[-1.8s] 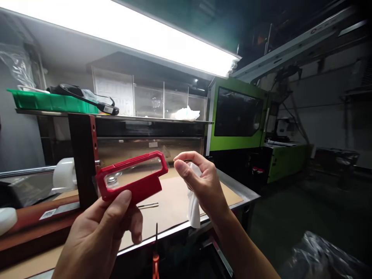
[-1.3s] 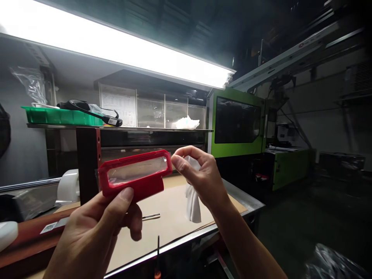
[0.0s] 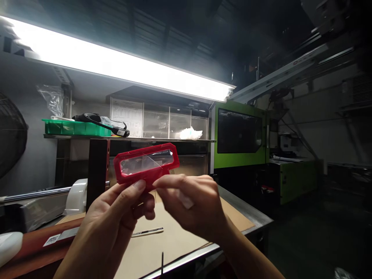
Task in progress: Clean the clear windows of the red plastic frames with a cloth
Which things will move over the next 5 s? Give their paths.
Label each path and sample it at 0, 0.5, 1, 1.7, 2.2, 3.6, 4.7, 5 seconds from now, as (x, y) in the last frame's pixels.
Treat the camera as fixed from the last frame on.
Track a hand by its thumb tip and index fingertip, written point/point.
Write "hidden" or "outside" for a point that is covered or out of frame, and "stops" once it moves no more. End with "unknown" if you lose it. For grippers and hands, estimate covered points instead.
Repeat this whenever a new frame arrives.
red plastic frame with clear window: (146, 166) (148, 163) (151, 163) (151, 162) (156, 130) (142, 115) (127, 139) (121, 162)
white cloth: (186, 201) (203, 195) (202, 201) (194, 201) (180, 201) (178, 179) (176, 188) (170, 208)
left hand: (148, 181)/(150, 186) (144, 180)/(142, 179) (152, 179)/(146, 179) (143, 164)/(148, 165) (150, 148)/(151, 155) (142, 130)/(140, 144) (121, 163)/(117, 166) (118, 178)/(118, 172)
right hand: (162, 189)/(157, 188) (182, 147)/(176, 157) (181, 149)/(182, 162) (181, 149)/(178, 161) (174, 137)/(181, 154) (186, 107)/(180, 130) (156, 132)/(155, 141) (146, 149)/(143, 161)

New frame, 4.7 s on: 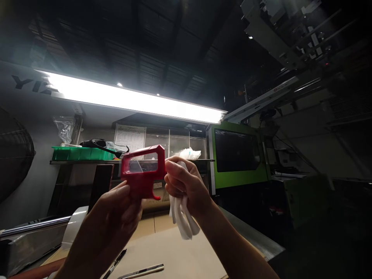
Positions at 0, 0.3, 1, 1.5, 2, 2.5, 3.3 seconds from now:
red plastic frame with clear window: (144, 170) (135, 189) (118, 218) (151, 174) (153, 153) (152, 153) (147, 157)
white cloth: (182, 211) (177, 229) (165, 258) (165, 228) (158, 216) (161, 206) (180, 210)
left hand: (136, 191)/(133, 193) (133, 204)/(131, 198) (118, 237)/(114, 230) (142, 191)/(147, 178) (146, 171)/(145, 168) (144, 171)/(146, 176) (143, 172)/(149, 167)
right hand: (166, 165)/(165, 172) (158, 179)/(156, 188) (145, 206)/(142, 216) (160, 181)/(158, 183) (147, 173)/(158, 178) (143, 174)/(156, 182) (162, 171)/(161, 181)

